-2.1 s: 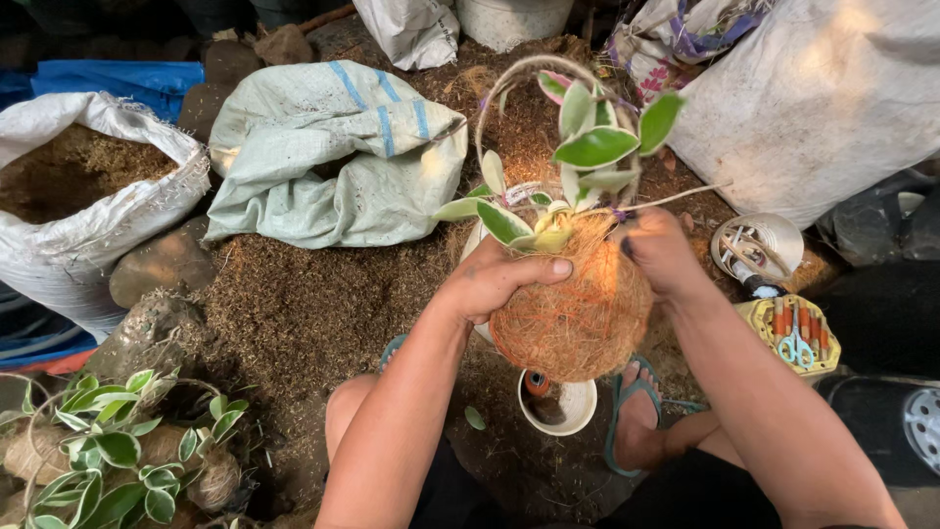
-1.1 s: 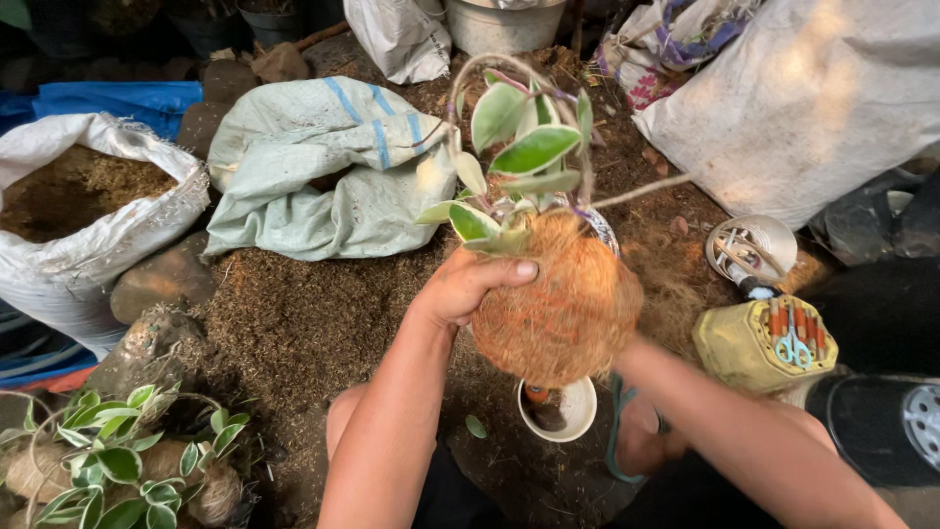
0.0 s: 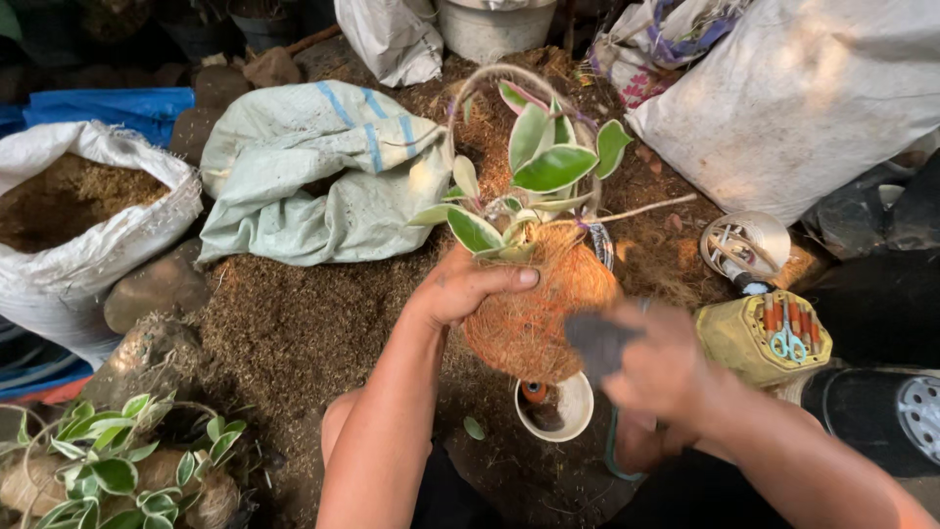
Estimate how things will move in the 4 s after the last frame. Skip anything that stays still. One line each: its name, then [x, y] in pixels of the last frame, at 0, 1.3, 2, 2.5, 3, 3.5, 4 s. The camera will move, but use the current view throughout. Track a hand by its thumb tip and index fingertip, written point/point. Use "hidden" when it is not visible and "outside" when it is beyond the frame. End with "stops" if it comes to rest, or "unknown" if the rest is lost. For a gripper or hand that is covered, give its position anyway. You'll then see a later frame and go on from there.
variegated plant in coconut fiber ball: [543, 298] [573, 331] [536, 293] [540, 275] [549, 296] [540, 275] [543, 272]
dark grey cloth pad: [598, 342] [623, 213] [580, 311] [536, 361] [588, 194] [570, 333] hidden
left hand: [530, 280]/[532, 224] [532, 324]/[543, 280] [536, 269]/[521, 211] [524, 243]/[523, 219] [534, 265]/[536, 245] [535, 246]/[512, 207] [528, 243]/[528, 232]
right hand: [590, 344]/[576, 328] [620, 227]/[611, 211] [594, 332]/[572, 304] [535, 365]/[525, 356] [580, 206]/[570, 199] [580, 348]/[555, 323] [535, 329]/[528, 327]

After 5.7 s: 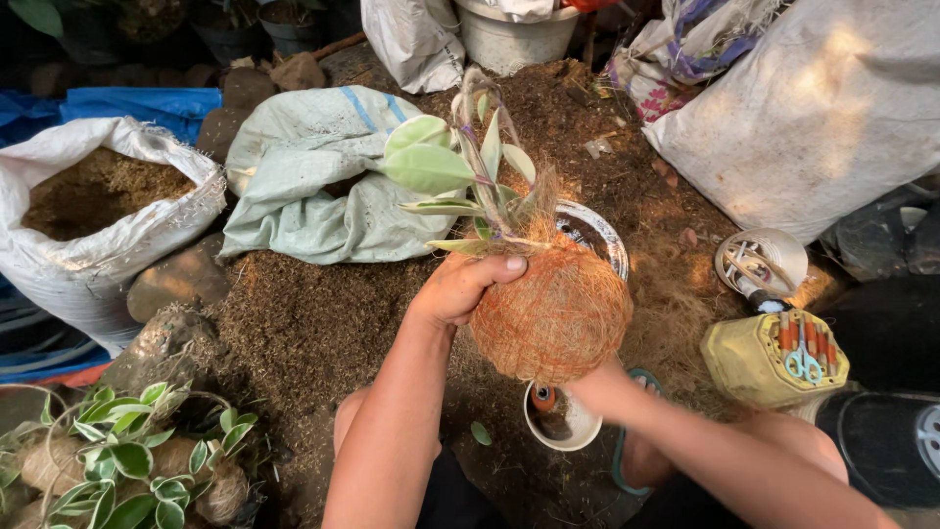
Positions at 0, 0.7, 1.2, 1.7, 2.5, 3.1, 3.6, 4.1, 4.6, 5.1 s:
variegated plant in coconut fiber ball: [551, 297] [570, 317] [561, 320] [551, 286] [550, 284] [552, 293] [538, 281] [553, 307] [537, 291] [555, 313]
dark grey cloth pad: hidden [616, 244] [641, 237] hidden hidden [621, 235] [545, 392] [629, 239] [548, 389] [630, 239]
left hand: [517, 267]/[533, 234] [536, 276]/[538, 260] [530, 300]/[534, 248] [509, 271]/[524, 242] [532, 258]/[539, 241] [548, 273]/[545, 242] [532, 254]/[529, 240] [555, 281]/[547, 247] [541, 262]/[530, 249] [556, 290]/[549, 246]
right hand: [548, 376]/[538, 348] [616, 254]/[607, 241] [628, 250]/[621, 231] [564, 305]/[553, 296] [573, 247]/[565, 234] [615, 256]/[604, 242] [550, 402]/[532, 380] [613, 264]/[601, 247] [543, 394]/[533, 378] [617, 253]/[604, 241]

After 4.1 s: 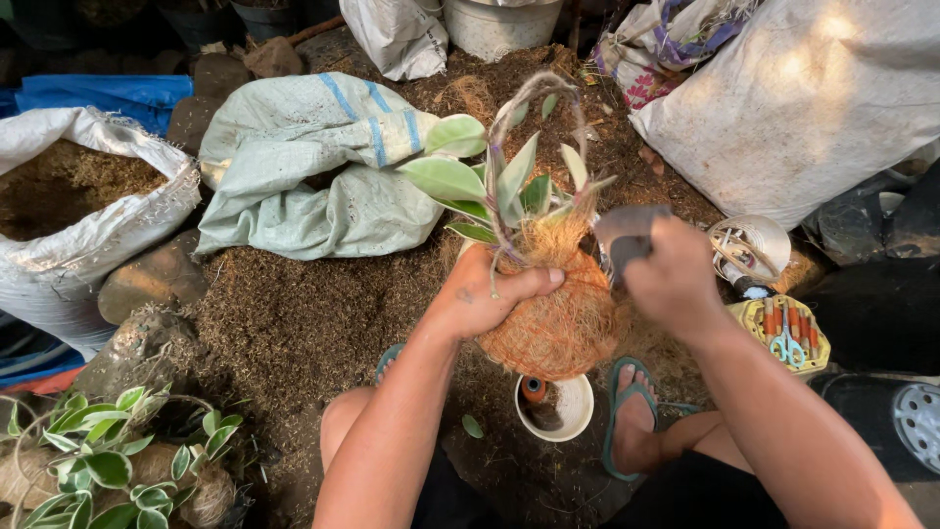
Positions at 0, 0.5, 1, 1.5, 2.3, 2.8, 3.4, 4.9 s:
variegated plant in coconut fiber ball: [551, 303] [535, 286] [553, 309] [541, 285] [538, 292] [549, 308] [559, 320] [544, 264]
dark grey cloth pad: [627, 235] [544, 385] [629, 235] [551, 430] [563, 413] hidden hidden [584, 383]
left hand: [553, 276]/[545, 242] [540, 257]/[528, 244] [555, 286]/[548, 241] [516, 277]/[524, 219] [512, 276]/[526, 226] [500, 289]/[528, 237] [523, 305]/[543, 248] [520, 240]/[516, 210]
right hand: [611, 261]/[599, 243] [539, 390]/[529, 374] [616, 249]/[603, 237] [547, 425]/[533, 404] [573, 411]/[554, 388] [550, 342]/[554, 338] [603, 263]/[610, 268] [571, 384]/[569, 366]

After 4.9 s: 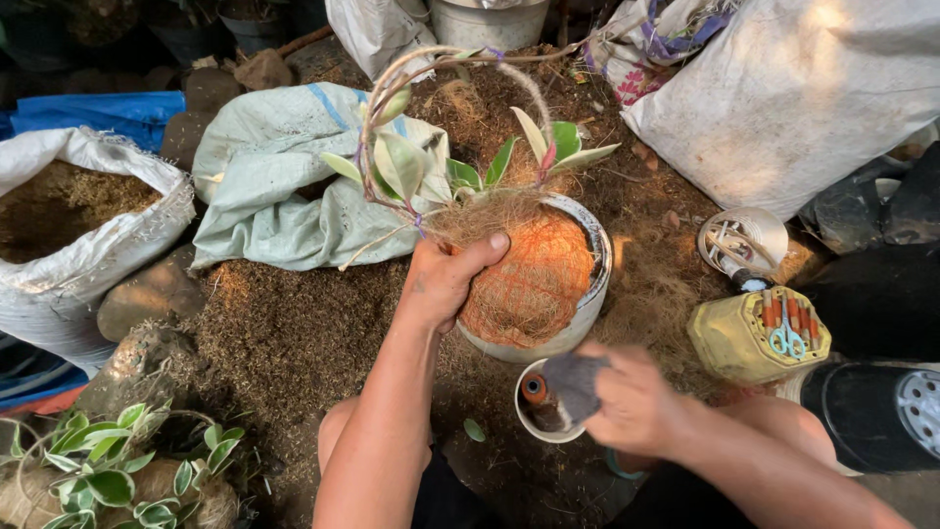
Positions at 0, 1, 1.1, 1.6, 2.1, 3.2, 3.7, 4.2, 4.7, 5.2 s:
variegated plant in coconut fiber ball: [526, 267] [532, 289] [539, 297] [516, 282] [541, 309] [532, 280] [545, 297] [541, 293] [531, 281] [540, 287]
dark grey cloth pad: [573, 385] [615, 269] [605, 292] [567, 381] hidden [568, 399] [594, 324] [620, 252] [524, 401] [550, 349]
left hand: [500, 245]/[496, 216] [511, 269]/[516, 238] [514, 275]/[523, 248] [485, 249]/[499, 244] [507, 278]/[524, 253] [507, 254]/[513, 239] [517, 274]/[526, 255] [524, 270]/[524, 251] [517, 249]/[515, 234] [529, 257]/[525, 243]
right hand: [559, 386]/[557, 368] [587, 305]/[594, 301] [578, 249]/[575, 249] [572, 397]/[582, 385] [583, 268]/[564, 262] [570, 405]/[554, 384] [534, 330]/[530, 302] [601, 269]/[588, 255] [521, 402]/[510, 386] [563, 271]/[555, 259]

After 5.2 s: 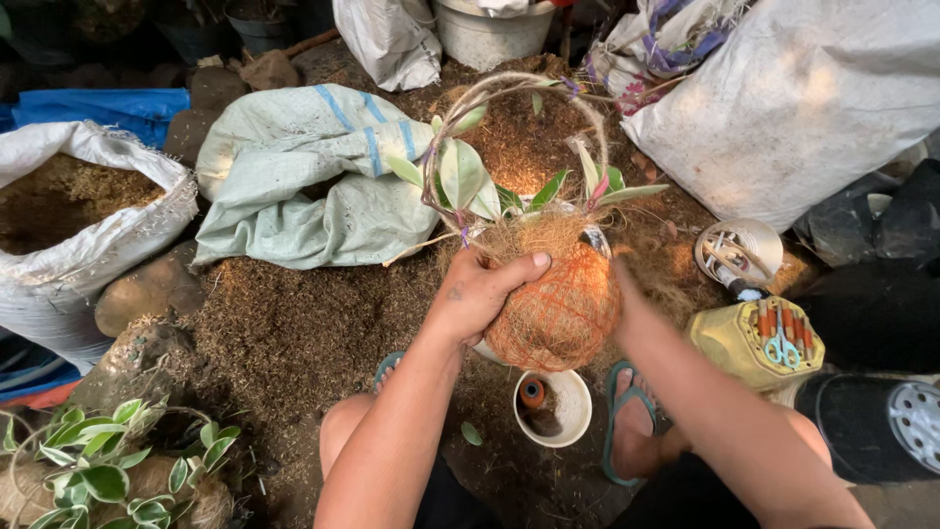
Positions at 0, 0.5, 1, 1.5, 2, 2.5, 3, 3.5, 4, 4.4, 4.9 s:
variegated plant in coconut fiber ball: [551, 292] [549, 294] [556, 284] [563, 302] [568, 305] [567, 326] [564, 303] [553, 313] [540, 288] [556, 323] [530, 330]
dark grey cloth pad: [556, 355] [587, 299] [609, 282] [630, 265] [652, 241] [654, 246] [643, 258] [631, 270] [549, 419] [599, 225] [617, 373]
left hand: [541, 262]/[538, 248] [551, 263]/[537, 243] [549, 258]/[540, 237] [562, 275]/[548, 247] [524, 267]/[538, 268] [546, 312]/[538, 258] [535, 280]/[532, 252] [527, 281]/[530, 254] [494, 267]/[512, 239] [513, 298]/[519, 267] [489, 301]/[491, 255]
right hand: [570, 279]/[564, 268] [591, 329]/[592, 323] [536, 339]/[526, 326] [607, 271]/[599, 260] [636, 249]/[633, 236] [635, 252]/[626, 239] [560, 335]/[547, 322] [603, 275]/[593, 266] [552, 430]/[534, 408] [589, 239]/[579, 229] [617, 371]/[602, 358]

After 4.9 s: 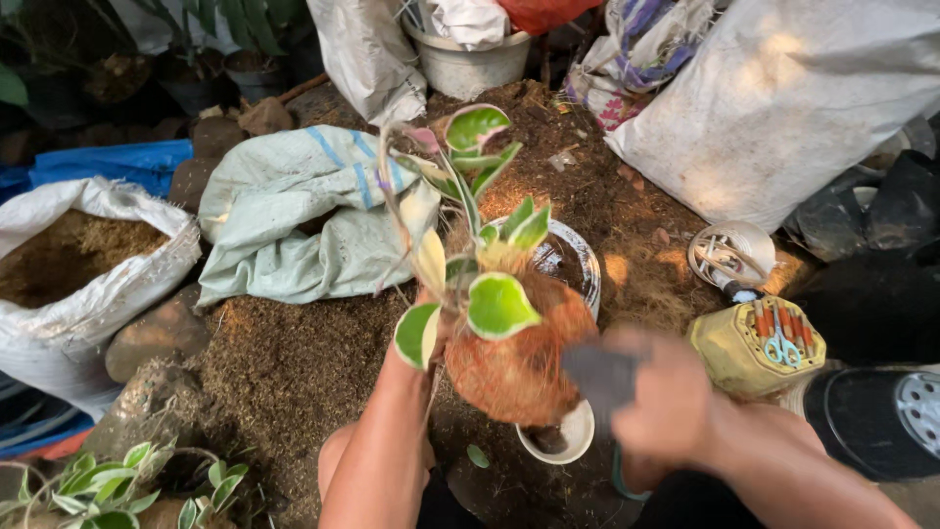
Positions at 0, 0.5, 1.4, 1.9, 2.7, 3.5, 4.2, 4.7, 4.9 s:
variegated plant in coconut fiber ball: [521, 341] [527, 327] [530, 308] [545, 314] [556, 316] [559, 348] [564, 362] [532, 318] [532, 349]
dark grey cloth pad: [599, 376] [517, 425] [528, 409] hidden hidden hidden [617, 263] [566, 455] [624, 353]
left hand: [479, 315]/[479, 270] [477, 310]/[490, 261] [521, 285]/[504, 247] [520, 288]/[519, 258] [506, 288]/[528, 268] [523, 325]/[509, 274] [510, 334]/[532, 298] [487, 314]/[502, 267] [495, 339]/[516, 297]
right hand: [599, 374]/[583, 363] [511, 423]/[502, 419] [537, 414]/[516, 394] [545, 295]/[536, 292] [555, 299]/[543, 291] [598, 269]/[588, 259] [604, 284]/[595, 273] [566, 458]/[545, 435] [607, 363]/[594, 337]

